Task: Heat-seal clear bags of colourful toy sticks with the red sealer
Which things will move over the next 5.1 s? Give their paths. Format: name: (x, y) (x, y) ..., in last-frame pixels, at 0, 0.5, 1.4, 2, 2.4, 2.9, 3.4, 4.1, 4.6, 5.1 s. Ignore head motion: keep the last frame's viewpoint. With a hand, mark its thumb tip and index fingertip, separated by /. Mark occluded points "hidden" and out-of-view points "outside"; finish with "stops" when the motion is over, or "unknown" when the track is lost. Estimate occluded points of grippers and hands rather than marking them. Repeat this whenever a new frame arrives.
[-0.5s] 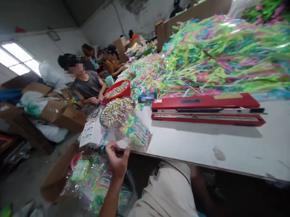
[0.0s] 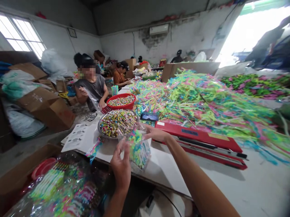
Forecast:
clear bag of blue and green toy sticks: (139, 149) (136, 149) (138, 150) (142, 146) (169, 161) (206, 191) (195, 185) (195, 186) (193, 178) (193, 178)
left hand: (128, 144)/(125, 139) (115, 140)/(121, 136) (122, 134)/(124, 133) (124, 131)/(126, 131) (140, 143)/(137, 140) (182, 140)/(177, 140) (175, 140)/(171, 141) (175, 145)/(170, 150) (175, 139)/(171, 146) (177, 145)/(171, 153)
right hand: (142, 140)/(135, 127) (144, 125)/(142, 131) (145, 130)/(141, 129) (156, 125)/(152, 127) (200, 149)/(200, 154) (226, 153)/(222, 157) (214, 154)/(206, 158) (212, 152)/(206, 158) stops

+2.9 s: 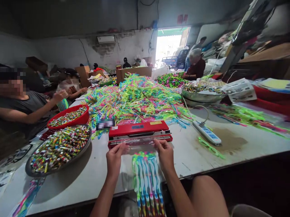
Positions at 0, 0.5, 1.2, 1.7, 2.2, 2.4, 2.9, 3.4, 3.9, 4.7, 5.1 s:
clear bag of blue and green toy sticks: (147, 181) (144, 179) (145, 179) (143, 172) (142, 172) (143, 172) (143, 172) (142, 170) (141, 169) stops
left hand: (124, 143)/(125, 143) (125, 143)/(125, 145) (125, 148)/(125, 154) (124, 143)/(125, 150) (126, 148)/(125, 158) (126, 148)/(126, 154) (125, 144)/(125, 150) (119, 139)/(120, 142) (123, 138)/(123, 140) (125, 136)/(119, 136) (128, 135)/(121, 136)
right hand: (154, 139)/(156, 143) (152, 142)/(151, 147) (151, 141)/(151, 147) (152, 140)/(152, 146) (151, 142)/(152, 147) (151, 142)/(151, 148) (151, 139)/(151, 146) stops

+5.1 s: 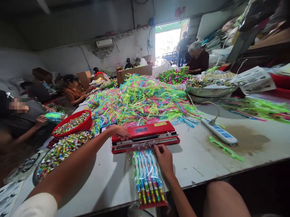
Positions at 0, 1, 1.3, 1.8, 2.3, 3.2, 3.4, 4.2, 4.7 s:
left hand: (131, 140)/(124, 141) (124, 140)/(123, 141) (125, 138)/(124, 138) (129, 139)/(132, 139) (130, 136)/(128, 137) (133, 134)/(131, 137) (132, 134)/(128, 137) (131, 139)/(128, 140) (130, 134)/(127, 138)
right hand: (155, 144)/(155, 149) (155, 144)/(155, 150) (162, 143)/(163, 145) (136, 132)/(135, 136) (134, 137)/(135, 138) (149, 134)/(147, 137) (150, 136)/(148, 137) (152, 135)/(152, 136) (150, 130)/(153, 134)

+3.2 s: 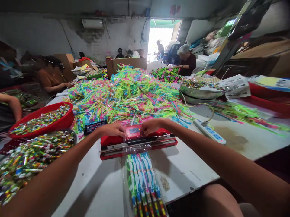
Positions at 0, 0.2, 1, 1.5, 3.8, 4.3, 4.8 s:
left hand: (128, 137)/(125, 140) (127, 136)/(121, 140) (126, 143)/(121, 143) (125, 136)/(120, 140) unknown
right hand: (146, 136)/(143, 139) (147, 138)/(145, 138) (151, 138)/(149, 138) (148, 132)/(151, 135) (143, 125)/(144, 129) unknown

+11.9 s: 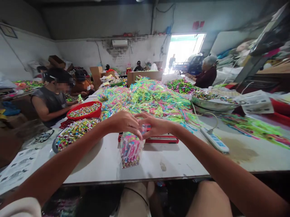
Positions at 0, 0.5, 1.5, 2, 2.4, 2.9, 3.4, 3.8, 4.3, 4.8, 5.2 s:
clear bag of pink toy sticks: (131, 148) (123, 146) (123, 148) (123, 147) (131, 150) (151, 167) (154, 169) (155, 170) (150, 165) (150, 160) (150, 160)
left hand: (143, 135)/(134, 138) (124, 134)/(118, 132) (110, 133)/(112, 135) (115, 135)/(115, 134) (117, 145)/(117, 144) (138, 136)/(136, 139) (144, 141)/(144, 144) (138, 139)/(139, 143) (137, 140)/(137, 146) (137, 138)/(137, 140) (134, 136)/(133, 140)
right hand: (141, 139)/(139, 133) (138, 131)/(139, 133) (133, 134)/(133, 133) (134, 131)/(134, 132) (154, 142)/(149, 143) (168, 138)/(165, 142) (164, 139)/(162, 145) (162, 138)/(161, 143) (160, 141)/(159, 146) (160, 136)/(159, 141) (163, 137)/(163, 141)

